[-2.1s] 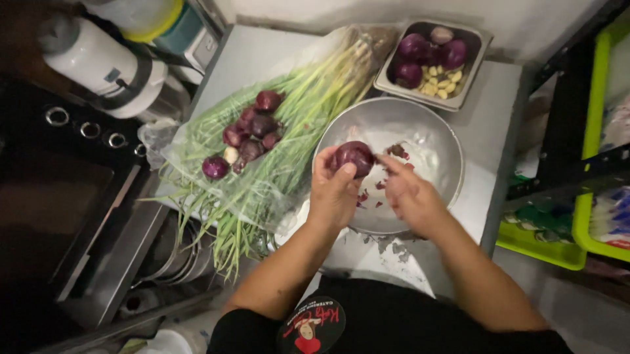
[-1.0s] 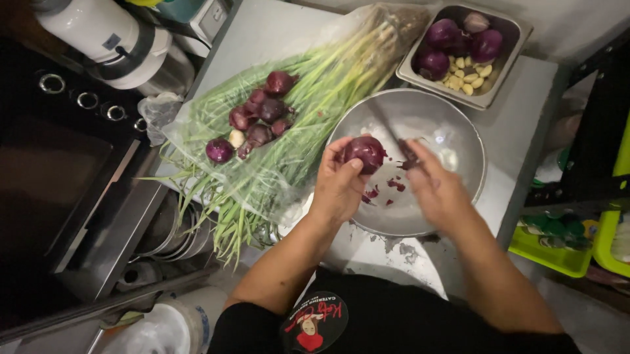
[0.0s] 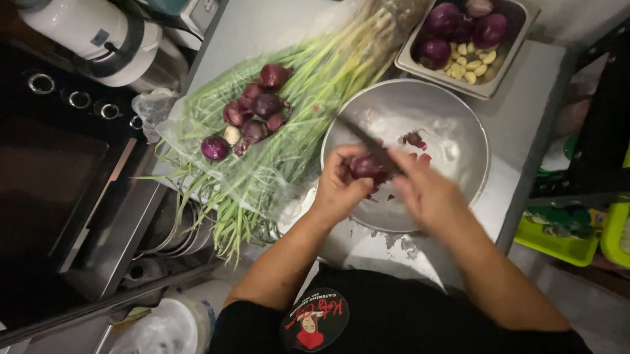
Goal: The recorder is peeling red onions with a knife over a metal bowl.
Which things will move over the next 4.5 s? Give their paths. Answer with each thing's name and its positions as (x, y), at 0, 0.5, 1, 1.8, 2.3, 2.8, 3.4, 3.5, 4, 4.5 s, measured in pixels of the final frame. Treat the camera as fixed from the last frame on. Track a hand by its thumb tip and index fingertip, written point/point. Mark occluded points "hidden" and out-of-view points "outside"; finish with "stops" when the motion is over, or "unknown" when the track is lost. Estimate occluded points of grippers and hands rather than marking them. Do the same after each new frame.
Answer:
red onion: (366, 168) (362, 162) (357, 157) (364, 164) (363, 173) (367, 167) (361, 172) (362, 176) (367, 174) (360, 166)
kitchen knife: (374, 149) (400, 127) (351, 167) (395, 135) (364, 152) (356, 175) (352, 173) (358, 163) (361, 175) (413, 127)
left hand: (371, 179)/(365, 147) (348, 165)/(356, 141) (341, 161)/(343, 141) (347, 166)/(358, 141) (362, 177)/(362, 150) (357, 173)/(362, 146) (368, 177)/(365, 154) (366, 186)/(365, 164) (361, 186)/(363, 153) (354, 179)/(355, 146)
right hand: (392, 188)/(390, 152) (427, 170)/(423, 143) (375, 202)/(379, 157) (417, 168)/(421, 135) (389, 190)/(386, 152) (390, 207)/(389, 164) (380, 205)/(380, 166) (380, 200)/(379, 166) (395, 207)/(393, 171) (426, 171)/(422, 142)

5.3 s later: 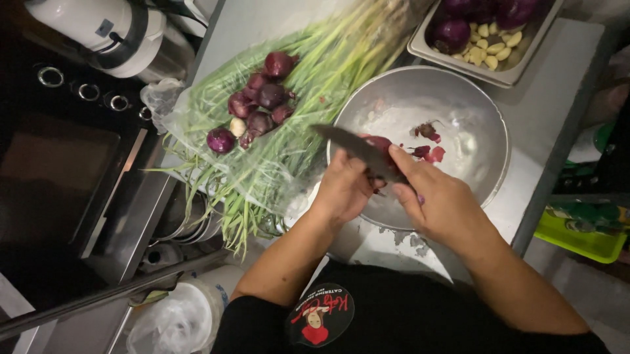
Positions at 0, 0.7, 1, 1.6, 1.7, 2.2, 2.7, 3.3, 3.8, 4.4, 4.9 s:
kitchen knife: (366, 152) (413, 115) (401, 132) (380, 149) (367, 166) (366, 152) (374, 157) (371, 152) (368, 166) (402, 132) (361, 166)
left hand: (361, 156)/(368, 141) (345, 135)/(378, 142) (355, 137)/(380, 135) (355, 135)/(382, 133) (358, 139)/(380, 134) (374, 157)/(375, 139) (358, 154)/(371, 132) (377, 178)/(380, 141) (374, 176)/(383, 138) (372, 179)/(379, 141) (384, 179)/(377, 137)
right hand: (394, 191)/(394, 146) (436, 161)/(431, 126) (426, 170)/(421, 134) (412, 185)/(408, 147) (397, 199)/(394, 155) (391, 190)/(390, 151) (410, 189)/(410, 146) (397, 189)/(395, 151) (407, 199)/(409, 153) (428, 168)/(429, 133) (393, 204)/(390, 161)

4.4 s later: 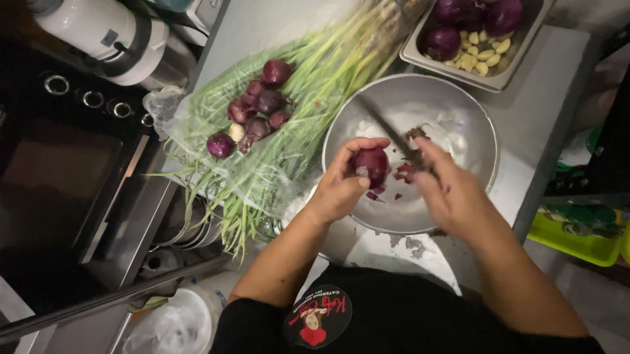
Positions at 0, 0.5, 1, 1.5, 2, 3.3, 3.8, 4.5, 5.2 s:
kitchen knife: (394, 136) (354, 169) (353, 170) (352, 170) (358, 167) (355, 165) (364, 152) (358, 163) (365, 155)
left hand: (365, 183)/(371, 145) (378, 182)/(370, 141) (366, 182)/(368, 144) (365, 178)/(367, 138) (367, 176)/(365, 137) (372, 170)/(363, 139) (366, 183)/(364, 144) (368, 179)/(372, 142) (369, 186)/(374, 151)
right hand: (420, 171)/(420, 136) (386, 207)/(381, 164) (411, 185)/(394, 157) (384, 206)/(391, 161) (395, 198)/(393, 153) (384, 202)/(385, 158) (392, 191)/(388, 156) (386, 203)/(389, 157) (391, 199)/(393, 157)

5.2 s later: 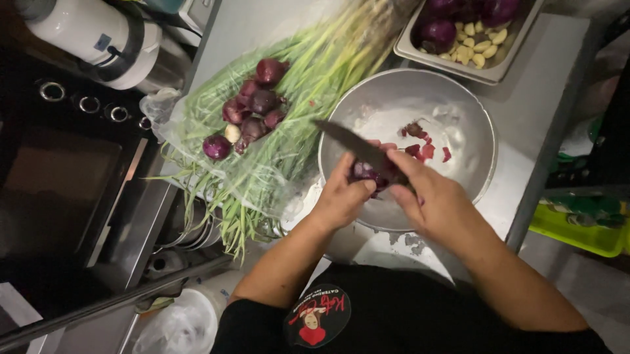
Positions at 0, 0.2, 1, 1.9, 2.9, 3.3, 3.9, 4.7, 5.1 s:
kitchen knife: (365, 151) (397, 122) (358, 148) (364, 152) (424, 113) (358, 164) (382, 138) (373, 144) (377, 155)
left hand: (370, 183)/(375, 147) (357, 170)/(377, 137) (355, 166)/(372, 138) (375, 179)/(375, 148) (366, 180)/(376, 142) (369, 177)/(376, 139) (372, 172)/(375, 141) (363, 162)/(376, 143) (357, 155)/(370, 135)
right hand: (392, 195)/(394, 153) (418, 172)/(414, 137) (388, 186)/(387, 150) (393, 196)/(394, 150) (436, 159)/(434, 128) (388, 201)/(394, 154) (402, 180)/(402, 146) (399, 183)/(398, 148) (414, 192)/(416, 149)

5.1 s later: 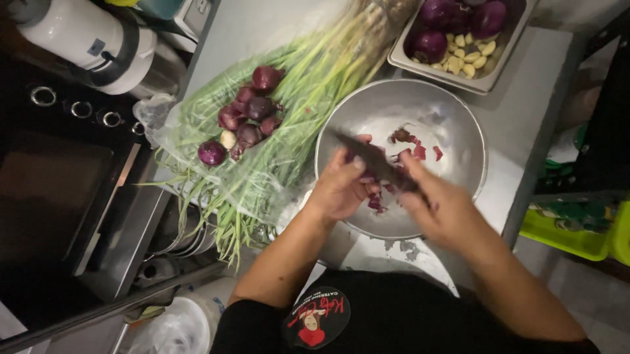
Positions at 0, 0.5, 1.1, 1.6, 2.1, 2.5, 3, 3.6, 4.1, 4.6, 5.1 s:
red onion: (368, 165) (371, 172) (368, 175) (367, 177) (368, 175) (367, 174) (366, 177) (363, 176) (359, 175) stops
kitchen knife: (372, 160) (358, 170) (359, 184) (366, 161) (359, 178) (355, 176) (355, 173) (355, 169) (431, 116) (349, 166) (348, 168)
left hand: (353, 161)/(365, 142) (365, 180)/(372, 152) (379, 191)/(370, 152) (372, 190)/(366, 155) (381, 192)/(369, 153) (380, 189)/(368, 152) (374, 195)/(371, 155) (374, 191)/(368, 158) (344, 176)/(361, 152) (349, 163)/(360, 147) (360, 175)/(356, 149)
right hand: (408, 196)/(410, 155) (388, 208)/(391, 162) (391, 217)/(389, 171) (396, 198)/(392, 165) (391, 211)/(388, 166) (391, 212)/(387, 167) (426, 172)/(422, 142) (386, 209)/(385, 171) (453, 160)/(451, 139) (385, 202)/(383, 156) (380, 208)/(374, 165)

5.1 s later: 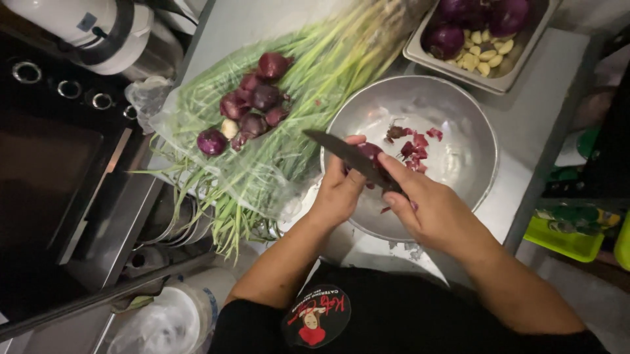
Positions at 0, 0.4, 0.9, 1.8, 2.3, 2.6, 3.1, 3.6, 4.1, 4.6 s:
kitchen knife: (356, 159) (385, 121) (380, 122) (377, 118) (383, 119) (387, 112) (402, 167) (343, 186) (341, 191) (352, 173)
left hand: (366, 166)/(363, 139) (351, 157)/(362, 135) (338, 149)/(370, 148) (376, 188)/(365, 149) (341, 149)/(370, 148) (341, 155)/(370, 153) (352, 171)/(360, 147) (336, 160)/(369, 156) (332, 150)/(361, 146) (345, 162)/(365, 149)
right hand: (388, 202)/(384, 156) (409, 165)/(408, 128) (405, 164)/(404, 126) (396, 183)/(395, 162) (408, 174)/(414, 142) (418, 169)/(418, 129) (406, 188)/(405, 150) (379, 216)/(378, 170) (378, 220)/(375, 175) (387, 206)/(388, 163)

